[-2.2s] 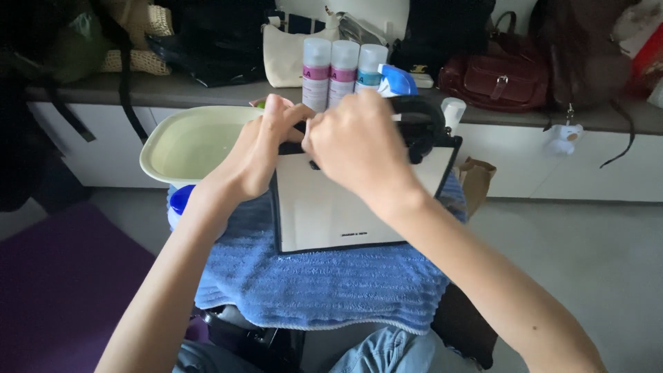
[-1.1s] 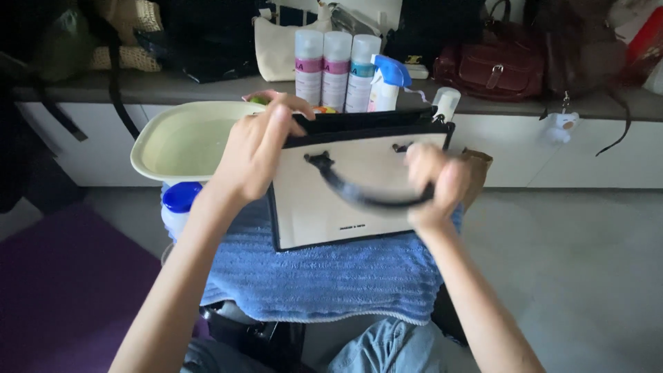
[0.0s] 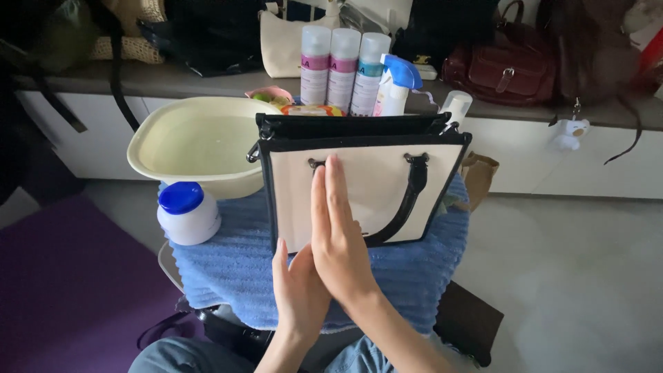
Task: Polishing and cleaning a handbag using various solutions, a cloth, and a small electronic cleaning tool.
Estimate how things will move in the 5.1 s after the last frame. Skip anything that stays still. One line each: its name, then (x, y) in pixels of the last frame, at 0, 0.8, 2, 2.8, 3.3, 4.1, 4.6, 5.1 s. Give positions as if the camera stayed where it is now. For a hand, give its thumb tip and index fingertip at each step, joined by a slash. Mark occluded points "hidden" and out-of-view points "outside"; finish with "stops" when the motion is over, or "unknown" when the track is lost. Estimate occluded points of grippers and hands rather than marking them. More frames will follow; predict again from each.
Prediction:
left hand: (285, 239)/(340, 228) (352, 232)/(356, 225) (336, 117)/(317, 127) (350, 128)/(310, 141) (349, 136)/(306, 142) (348, 137)/(310, 143) (347, 134)/(326, 138) (348, 139)/(325, 130)
right hand: (319, 211)/(315, 172) (428, 209)/(419, 178) (307, 239)/(315, 175) (329, 229)/(293, 230) (312, 264)/(278, 260) (300, 216)/(273, 190) (364, 234)/(337, 223) (484, 145)/(488, 96)

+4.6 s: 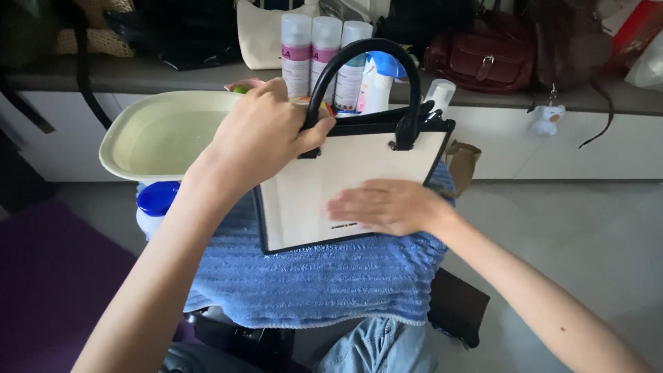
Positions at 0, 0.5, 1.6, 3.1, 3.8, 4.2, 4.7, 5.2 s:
left hand: (335, 123)/(313, 128) (336, 128)/(312, 120) (323, 205)/(316, 224) (352, 233)/(334, 228) (357, 239)/(332, 229) (356, 241)/(333, 229) (339, 230)/(335, 235) (270, 199)/(256, 169)
right hand: (355, 225)/(328, 215) (473, 130)/(475, 80) (333, 132)/(309, 102) (440, 119)/(438, 94) (429, 146)/(429, 157) (400, 219)/(401, 210) (403, 189)/(418, 191) (441, 193)/(438, 190)

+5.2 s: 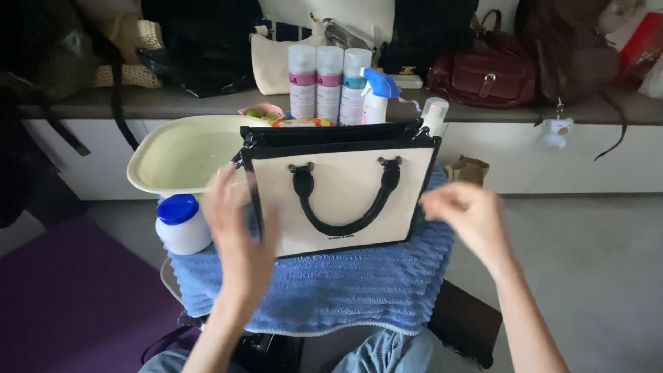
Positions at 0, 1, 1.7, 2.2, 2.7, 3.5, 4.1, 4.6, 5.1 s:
cream handbag with black trim and handles: (340, 194) (340, 194) (340, 193) (364, 197) (347, 199) stops
left hand: (266, 207)/(253, 180) (290, 225)/(266, 222) (286, 242)/(259, 246) (288, 146)/(292, 138) (325, 136)/(346, 149) (312, 285)/(303, 249) (306, 241)/(308, 219) (307, 271)/(299, 249) (311, 244)/(300, 239)
right hand: (429, 201)/(427, 199) (403, 215)/(415, 215) (384, 233)/(410, 237) (387, 261)/(400, 251) (303, 292)/(301, 286) (354, 296)/(370, 272) (354, 236)/(377, 203) (358, 288)/(362, 269) (355, 267)/(369, 248)

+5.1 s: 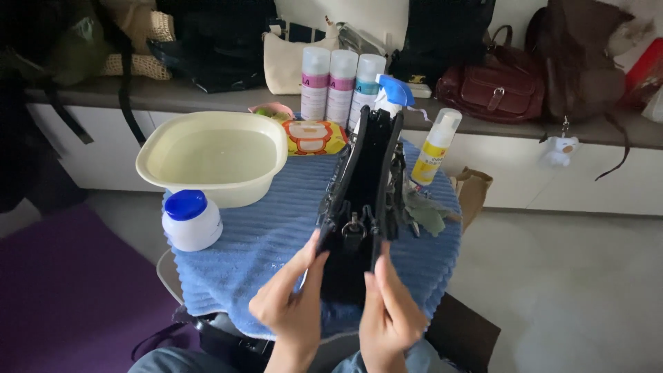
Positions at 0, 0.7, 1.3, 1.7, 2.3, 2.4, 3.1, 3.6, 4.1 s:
cream handbag with black trim and handles: (360, 205) (357, 204) (361, 207) (357, 205) (357, 204) (356, 205) (356, 192) (344, 192) (338, 190)
left hand: (324, 251)/(315, 246) (300, 292)/(298, 291) (302, 297)/(297, 298) (294, 305)/(294, 305) (360, 305)/(337, 309) (391, 299)/(367, 278) (301, 218)/(300, 216) (292, 212)/(293, 207) (297, 214)/(295, 213)
right hand: (366, 277)/(383, 259) (290, 325)/(336, 272) (285, 349)/(313, 276) (281, 340)/(311, 237) (423, 239)/(422, 214) (405, 214)/(391, 207) (377, 265)/(395, 272) (394, 185)/(431, 157) (319, 269)/(331, 226)

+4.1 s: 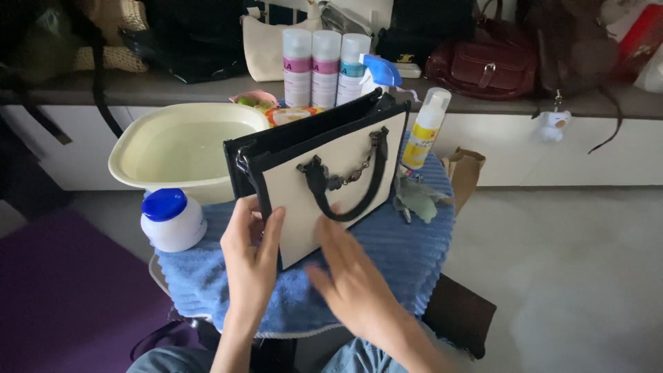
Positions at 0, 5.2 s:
cream handbag with black trim and handles: (323, 181) (83, 347)
dark handbag with chain strap: (460, 314) (512, 303)
left hand: (279, 209)/(278, 208) (218, 360)/(202, 363)
right hand: (307, 265)/(318, 219) (571, 300)/(581, 289)

